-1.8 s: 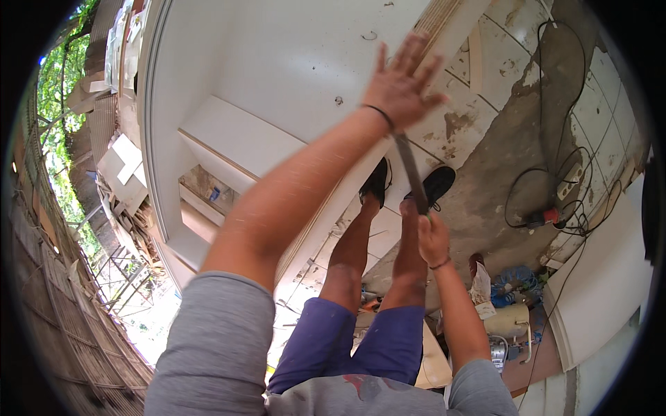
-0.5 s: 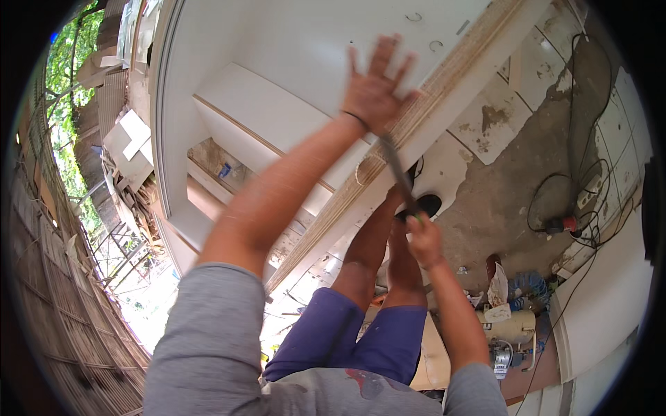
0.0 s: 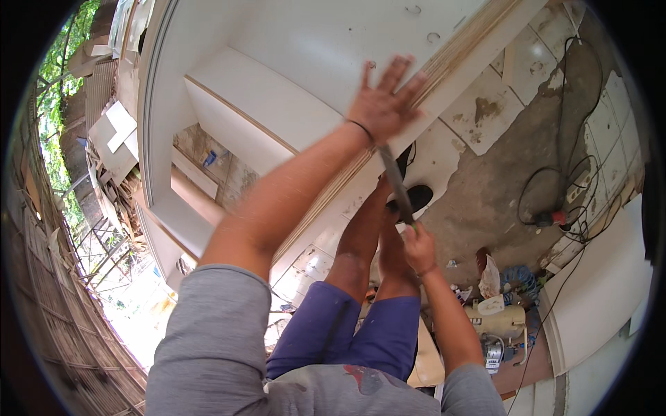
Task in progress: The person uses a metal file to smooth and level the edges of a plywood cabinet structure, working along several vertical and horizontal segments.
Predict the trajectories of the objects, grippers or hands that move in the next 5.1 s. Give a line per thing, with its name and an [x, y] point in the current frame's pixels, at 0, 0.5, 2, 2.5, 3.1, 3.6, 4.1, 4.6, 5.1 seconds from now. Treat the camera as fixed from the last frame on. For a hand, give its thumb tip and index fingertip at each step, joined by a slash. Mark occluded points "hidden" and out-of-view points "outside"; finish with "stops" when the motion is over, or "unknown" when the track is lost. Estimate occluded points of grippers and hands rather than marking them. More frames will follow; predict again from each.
metal file with green handle: [396, 184] [396, 199] [334, 205] [304, 211] [300, 222] [292, 228] [287, 235] [302, 256] [318, 270]
left hand: [412, 109]/[411, 69] [419, 135]/[422, 94] [347, 144]/[348, 111] [308, 154]/[309, 127] [303, 169]/[300, 142] [296, 184]/[295, 157] [294, 183]/[283, 156] [312, 218]/[304, 188] [324, 240]/[316, 213]
right hand: [400, 223]/[402, 227] [403, 236]/[406, 238] [349, 240]/[354, 242] [327, 244]/[334, 246] [324, 252]/[331, 253] [313, 253]/[320, 254] [310, 259]/[318, 259] [320, 274]/[325, 274] [331, 287]/[337, 285]

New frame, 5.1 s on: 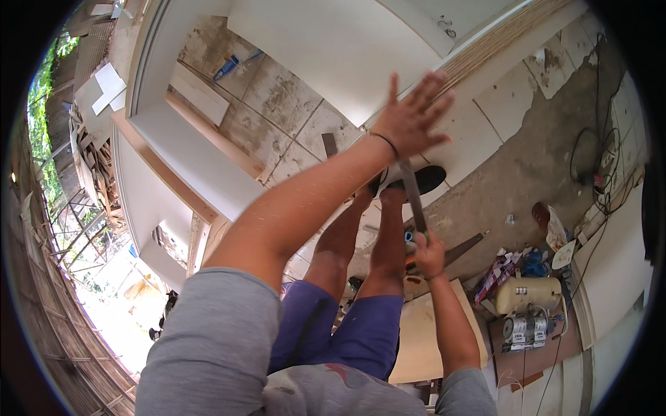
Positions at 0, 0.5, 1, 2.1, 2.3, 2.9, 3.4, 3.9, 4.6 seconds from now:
metal file with green handle: [412, 194] [396, 198] [382, 201] [365, 213] [317, 197] [308, 198] [326, 218] [340, 232] [374, 246]
left hand: [446, 135]/[449, 86] [423, 137]/[424, 92] [410, 135]/[414, 93] [389, 152]/[387, 112] [340, 130]/[331, 96] [322, 130]/[314, 97] [335, 155]/[332, 125] [343, 178]/[342, 152] [288, 214]/[287, 201]
right hand: [413, 230]/[416, 230] [404, 235]/[408, 237] [386, 234]/[388, 237] [373, 244]/[375, 246] [341, 232]/[349, 235] [326, 233]/[335, 236] [342, 250]/[350, 252] [353, 260]/[361, 261] [364, 291]/[367, 291]

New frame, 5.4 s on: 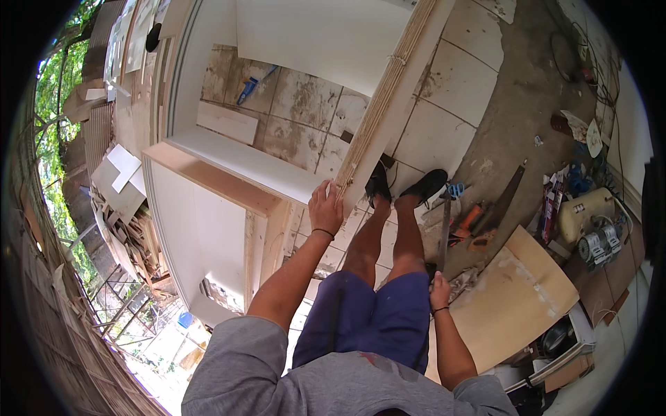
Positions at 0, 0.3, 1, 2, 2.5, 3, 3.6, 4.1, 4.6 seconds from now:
metal file with green handle: [444, 234] [450, 237] [449, 240] [468, 240] [464, 252] [463, 241] [464, 238] [457, 238] [468, 235]
left hand: [341, 203]/[335, 184] [343, 204]/[339, 189] [365, 200]/[352, 183] [338, 193]/[335, 191] [383, 77]/[367, 58] [388, 93]/[390, 90] [393, 85]/[389, 78] [400, 105]/[394, 107] [414, 144]/[398, 125]
right hand: [438, 270]/[432, 284] [441, 271]/[433, 284] [441, 270]/[433, 283] [453, 268]/[446, 278] [453, 274]/[443, 284] [449, 267]/[442, 274] [450, 266]/[443, 273] [446, 266]/[440, 276] [455, 256]/[450, 264]

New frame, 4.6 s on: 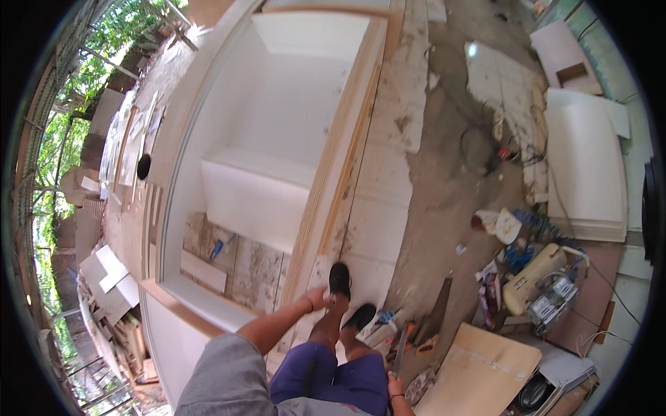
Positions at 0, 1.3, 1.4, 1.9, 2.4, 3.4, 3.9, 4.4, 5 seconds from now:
metal file with green handle: [400, 352] [525, 169] [529, 148] [510, 77] [486, 27] [414, 17] [410, 14] [400, 13] [408, 16]
left hand: [331, 300]/[321, 286] [377, 168]/[368, 181] [375, 156]/[366, 170] [419, 39]/[416, 51] [430, 14]/[428, 24] [391, 1]/[388, 9] [383, 0]/[382, 4] outside/[371, 3] outside/[376, 2]
right hand: [388, 370]/[388, 376] [520, 188]/[521, 198] [524, 166]/[524, 176] [529, 129]/[532, 141] [502, 40]/[507, 48] [432, 25]/[437, 32] [433, 23]/[436, 28] [422, 22]/[427, 27] [427, 28]/[430, 35]

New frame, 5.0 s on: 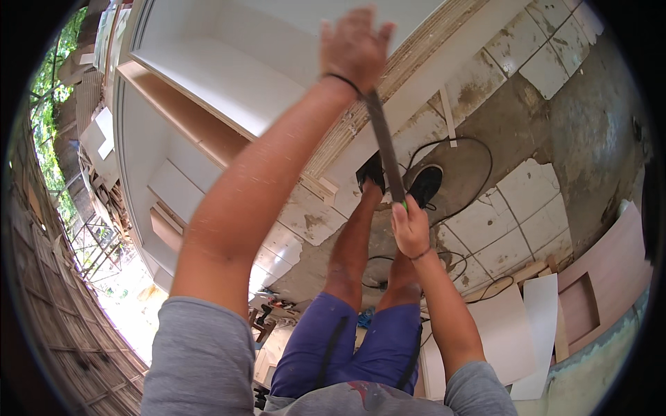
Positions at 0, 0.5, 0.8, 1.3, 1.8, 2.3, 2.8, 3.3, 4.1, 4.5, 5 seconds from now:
metal file with green handle: [385, 147] [374, 169] [329, 151] [423, 167] [391, 113] [388, 107] [379, 100] [354, 82] [350, 104] [397, 150] [350, 166]
left hand: [388, 29]/[365, 10] [378, 59]/[356, 32] [316, 48]/[288, 31] [360, 195]/[305, 132] [377, 177]/[333, 140] [369, 172]/[335, 146] [367, 168]/[331, 143] [363, 165]/[332, 143] [337, 176]/[314, 169] [302, 163]/[309, 162] [271, 150]/[291, 152]
right hand: [393, 204]/[393, 209] [385, 220]/[388, 221] [361, 206]/[367, 201] [516, 161]/[518, 144] [432, 45]/[417, 30] [401, 62]/[407, 43] [385, 55]/[393, 29] [355, 38]/[357, 14] [357, 59]/[370, 30] [450, 163]/[465, 157] [416, 175]/[432, 166]

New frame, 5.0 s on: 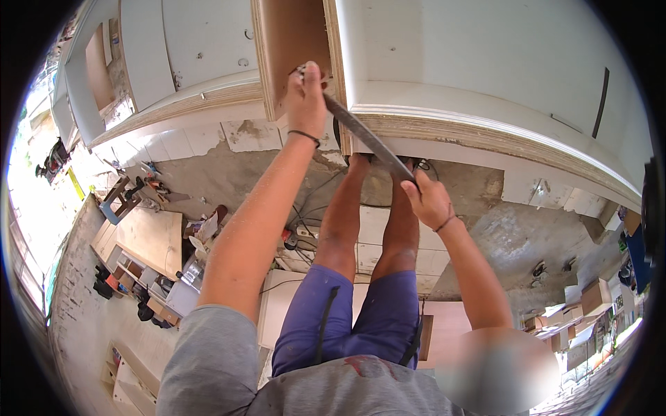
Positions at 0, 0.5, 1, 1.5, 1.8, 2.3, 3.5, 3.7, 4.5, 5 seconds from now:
metal file with green handle: [367, 137] [392, 153] [382, 156] [377, 163] [375, 189] [412, 186] [413, 154] [402, 139] [416, 144] [405, 146]
left hand: [318, 63]/[320, 74] [337, 67]/[337, 85] [315, 76]/[321, 84] [304, 92]/[323, 96] [304, 133]/[325, 133] [354, 158]/[376, 147] [347, 135]/[374, 113] [338, 121]/[366, 103] [355, 131]/[392, 109] [379, 134]/[423, 106]
right hand: [406, 185]/[418, 187] [418, 192]/[431, 196] [415, 191]/[427, 193] [412, 198]/[427, 198] [422, 228]/[428, 219] [480, 247]/[455, 216] [472, 207]/[456, 180] [447, 182]/[428, 159] [469, 199]/[447, 171] [400, 228]/[368, 191]

